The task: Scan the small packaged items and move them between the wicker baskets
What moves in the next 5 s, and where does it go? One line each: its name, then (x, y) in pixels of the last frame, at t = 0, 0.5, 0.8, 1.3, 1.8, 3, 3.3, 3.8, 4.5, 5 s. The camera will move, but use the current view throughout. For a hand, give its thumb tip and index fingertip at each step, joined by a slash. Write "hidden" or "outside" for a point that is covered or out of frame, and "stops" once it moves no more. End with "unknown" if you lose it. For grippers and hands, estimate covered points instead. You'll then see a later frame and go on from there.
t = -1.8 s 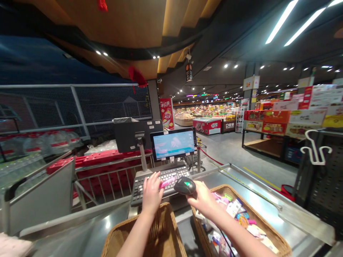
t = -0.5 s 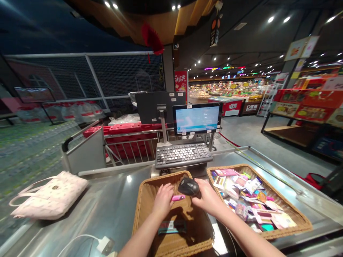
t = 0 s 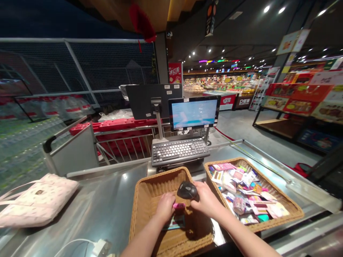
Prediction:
black barcode scanner: (188, 191) (210, 180) (234, 165) (238, 161) (232, 159) (209, 165) (207, 168) (199, 173) (187, 185) (185, 192)
slim yellow and blue card pack: hidden hidden (218, 174) (219, 173) (205, 165) (180, 157) (178, 158) (173, 169) (170, 195) (169, 205)
left hand: (174, 207)/(177, 203) (193, 185)/(191, 180) (221, 177)/(214, 168) (217, 179)/(214, 169) (199, 170)/(201, 166) (176, 164)/(176, 158) (173, 166)/(173, 161) (167, 178)/(167, 174) (165, 203)/(167, 196) (162, 211)/(165, 202)
right hand: (194, 201)/(189, 196) (218, 191)/(209, 183) (241, 176)/(234, 171) (244, 169)/(238, 167) (236, 168)/(230, 158) (218, 178)/(209, 171) (215, 179)/(206, 171) (207, 184)/(197, 175) (195, 196)/(187, 186) (194, 201)/(190, 197)

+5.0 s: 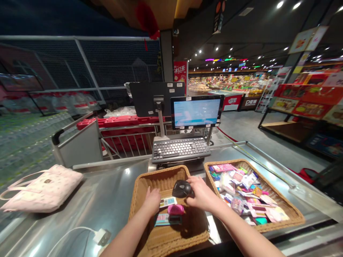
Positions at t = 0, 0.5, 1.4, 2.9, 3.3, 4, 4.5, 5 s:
black barcode scanner: (183, 189) (229, 174) (259, 162) (215, 167) (210, 168) (196, 172) (183, 184) (178, 192)
small pink and yellow tube: hidden hidden (237, 169) (189, 156) (184, 158) (171, 171) (165, 190) (167, 204)
left hand: (159, 207)/(164, 198) (209, 178)/(205, 169) (232, 173)/(232, 170) (182, 162)/(183, 159) (177, 165)/(178, 162) (164, 178)/(166, 175) (162, 194)/(162, 190) (161, 209)/(163, 199)
right hand: (191, 199)/(187, 195) (236, 186)/(225, 169) (265, 171)/(255, 158) (224, 179)/(212, 166) (219, 180)/(208, 169) (204, 183)/(194, 173) (192, 194)/(182, 182) (186, 201)/(178, 192)

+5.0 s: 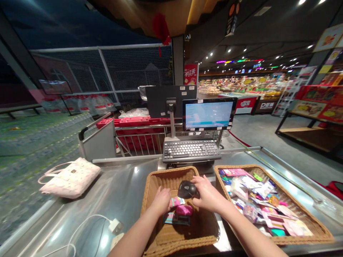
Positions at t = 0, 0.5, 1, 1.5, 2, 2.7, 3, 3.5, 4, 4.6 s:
black barcode scanner: (188, 190) (218, 179) (274, 172) (275, 167) (271, 166) (274, 165) (271, 163) (254, 161) (228, 160) (211, 167)
flat pink printed packet: (235, 172) (235, 172) (235, 172) (240, 172) (239, 172) (244, 165) (240, 159) (223, 148) (202, 151) (186, 159)
left hand: (170, 207)/(172, 197) (193, 188)/(191, 179) (228, 173)/(228, 169) (239, 173)/(233, 171) (240, 179)/(232, 176) (240, 173)/(235, 163) (234, 167)/(229, 157) (214, 155)/(212, 147) (195, 157)/(193, 150) (178, 165)/(177, 158)
right hand: (196, 200)/(188, 190) (226, 192)/(215, 176) (282, 185)/(266, 166) (285, 180)/(269, 161) (280, 178)/(266, 160) (280, 177)/(270, 160) (277, 175)/(268, 159) (261, 174)/(252, 158) (234, 172)/(226, 159) (219, 178)/(211, 168)

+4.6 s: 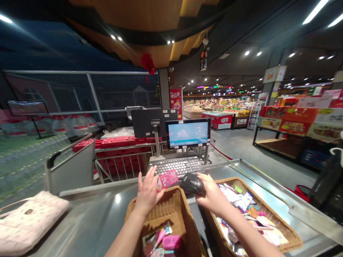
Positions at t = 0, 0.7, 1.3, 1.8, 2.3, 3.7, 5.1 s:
black barcode scanner: (192, 184) (178, 197) (170, 219) (188, 210) (240, 186) (243, 180) (244, 178)
flat pink printed packet: (168, 179) (159, 214) (155, 254) outside stops
left hand: (162, 187)/(160, 179) (153, 226)/(151, 215) outside/(156, 240) (174, 238)/(175, 224) (224, 207)/(218, 187) (216, 182)/(208, 176) (232, 206)/(219, 191)
right hand: (199, 195)/(191, 185) (184, 209)/(176, 197) (176, 231)/(170, 219) (196, 222)/(186, 209) (247, 198)/(234, 180) (249, 190)/(239, 177) (250, 189)/(240, 177)

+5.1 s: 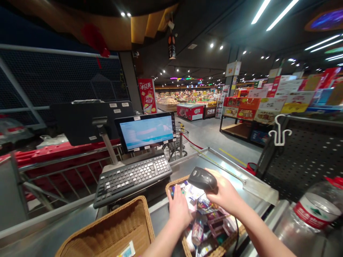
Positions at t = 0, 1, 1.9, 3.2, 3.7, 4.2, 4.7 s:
black barcode scanner: (203, 179) (197, 180) (170, 199) (123, 244) (117, 254) (176, 217) (220, 186)
white packet with pink edge: (190, 204) (173, 182) (140, 187) outside outside hidden hidden
left hand: (196, 208)/(185, 193) (171, 193)/(167, 178) (135, 199)/(134, 181) outside/(98, 256) outside (152, 236)/(154, 208) (202, 194)/(199, 191)
right hand: (209, 192)/(200, 178) (204, 191)/(194, 179) (179, 214)/(166, 200) outside/(123, 245) outside/(115, 254) (183, 235)/(170, 211) (228, 200)/(217, 185)

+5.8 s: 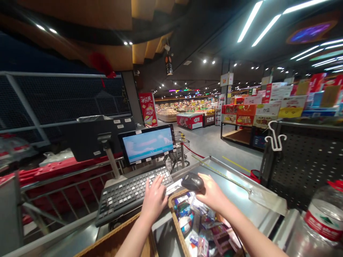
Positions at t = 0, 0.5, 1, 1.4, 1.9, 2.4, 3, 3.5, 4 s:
black barcode scanner: (193, 183) (163, 196) (157, 204) (152, 212) (139, 229) (121, 251) (129, 250) (193, 196) (218, 184)
slim white and blue pack: (174, 186) (149, 187) (142, 191) (134, 200) (121, 229) outside outside outside outside
left hand: (164, 195)/(166, 194) (131, 202)/(134, 200) (121, 211)/(125, 207) (112, 222)/(116, 218) outside/(98, 255) outside outside (191, 216)/(192, 203) unknown
right hand: (199, 194)/(192, 181) (170, 209)/(163, 193) (165, 220)/(155, 206) (160, 227)/(152, 213) (147, 247)/(138, 235) outside outside (201, 211)/(192, 201) (225, 197)/(218, 189)

